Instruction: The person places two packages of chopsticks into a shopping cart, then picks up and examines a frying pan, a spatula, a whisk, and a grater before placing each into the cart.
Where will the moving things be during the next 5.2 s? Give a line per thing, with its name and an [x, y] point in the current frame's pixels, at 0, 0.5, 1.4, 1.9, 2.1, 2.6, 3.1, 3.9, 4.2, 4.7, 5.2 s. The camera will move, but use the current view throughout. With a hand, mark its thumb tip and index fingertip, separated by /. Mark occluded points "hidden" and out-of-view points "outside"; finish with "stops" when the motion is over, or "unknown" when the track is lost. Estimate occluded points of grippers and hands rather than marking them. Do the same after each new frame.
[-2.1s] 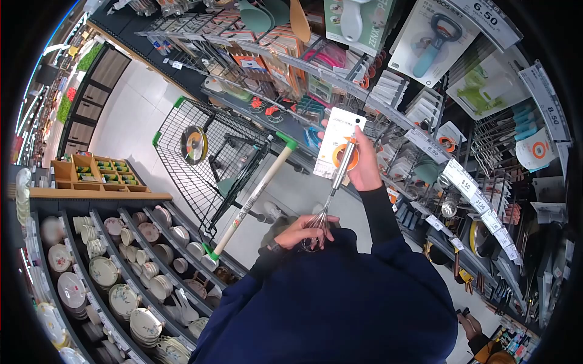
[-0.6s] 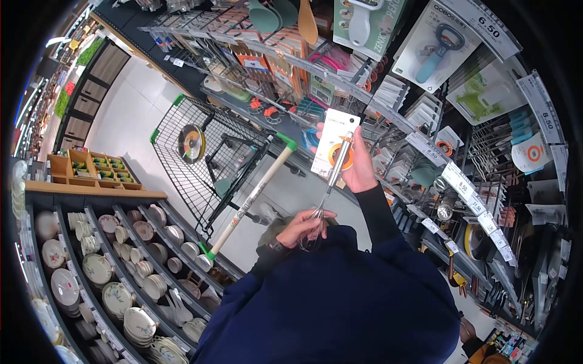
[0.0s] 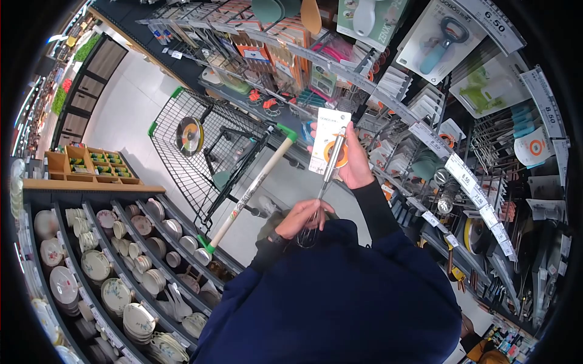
metal whisk with white and orange card: [325, 182] [327, 181] [326, 180] [326, 177] [322, 179] [319, 178] [314, 177] [272, 175] [244, 154] [196, 169] [202, 166]
left hand: [318, 200]/[332, 211] [321, 188]/[323, 208] [318, 185]/[314, 207] [317, 184]/[312, 206] [313, 187]/[309, 209] [310, 187]/[309, 208] [307, 185]/[308, 206] [264, 185]/[268, 185] [239, 186]/[245, 183] [197, 169]/[207, 164] [192, 170]/[200, 169]
right hand: [351, 122]/[322, 119] [353, 125]/[323, 119] [347, 132]/[342, 117] [347, 132]/[342, 119] [350, 126]/[348, 133] [355, 126]/[355, 132] [343, 126]/[341, 131] [279, 154]/[278, 153] [257, 145]/[257, 139] [205, 176]/[199, 164] [203, 168]/[201, 161]

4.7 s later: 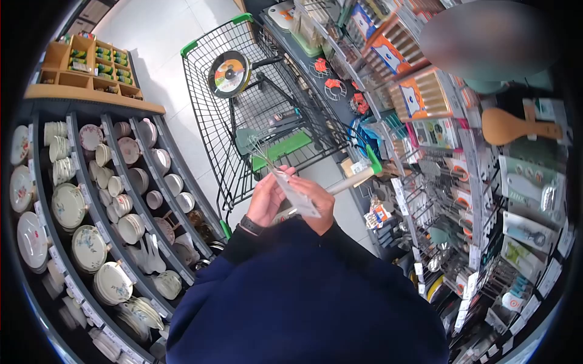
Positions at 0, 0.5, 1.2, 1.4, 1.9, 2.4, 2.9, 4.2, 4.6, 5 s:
metal whisk with white and orange card: [278, 175] [274, 161] [268, 128] [264, 123] [281, 119] [286, 122] [292, 124] hidden hidden hidden
flat metal grater with white and orange card: hidden hidden hidden hidden hidden hidden hidden [457, 211] [455, 220] [437, 226]
left hand: [274, 169]/[286, 165] [260, 162]/[267, 160] [254, 136]/[254, 135] [253, 131]/[252, 130] [271, 124]/[270, 126] [275, 134]/[275, 125] [273, 141]/[272, 125] [411, 219]/[420, 212] [397, 233]/[405, 224] [398, 232]/[403, 214]
right hand: [294, 196]/[294, 180] [283, 173]/[284, 161] [319, 144]/[326, 136] [344, 146]/[347, 152] [357, 145]/[356, 156] [357, 144]/[356, 154] [358, 143]/[359, 152] [459, 202]/[466, 208] [458, 214]/[459, 214] [445, 222]/[441, 219]

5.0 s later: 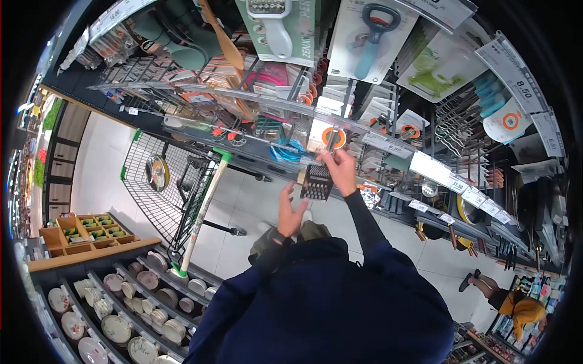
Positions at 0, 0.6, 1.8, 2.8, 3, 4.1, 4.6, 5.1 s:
flat metal grater with white and orange card: [322, 162] [308, 196] [307, 200] [316, 201] [310, 205] [305, 195] [292, 195] [293, 198]
left hand: [305, 200]/[293, 183] [288, 207]/[320, 212] [282, 209]/[323, 217] [296, 225]/[305, 210] [291, 217]/[330, 225] [283, 212]/[317, 216] [293, 220]/[290, 205] [272, 213]/[304, 213]
right hand: [323, 152]/[321, 153] [306, 185]/[305, 193] [318, 172]/[314, 178] [317, 178]/[312, 172] [315, 181]/[310, 173] [312, 174]/[298, 164] [299, 175]/[286, 167] [300, 171]/[285, 166]

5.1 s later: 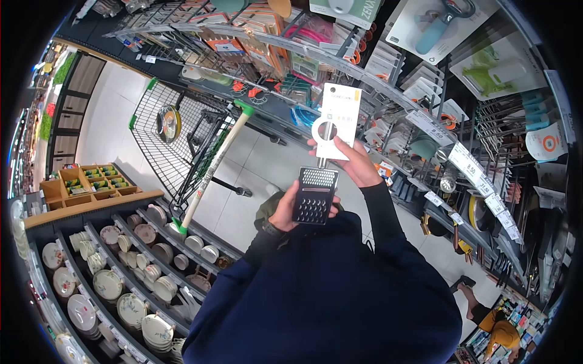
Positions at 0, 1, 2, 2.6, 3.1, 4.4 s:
flat metal grater with white and orange card: [322, 164] [325, 165] [277, 141] [211, 128] [160, 135] [204, 136]
left hand: [296, 176]/[329, 182] [296, 173]/[337, 183] [293, 178]/[278, 156] [206, 172]/[206, 163] [175, 170]/[179, 168] [202, 154]/[204, 154]
right hand: [337, 135]/[319, 127] [340, 138]/[321, 132] [297, 153]/[289, 141] [229, 144]/[230, 137] [180, 146]/[183, 141] [222, 112]/[222, 110]

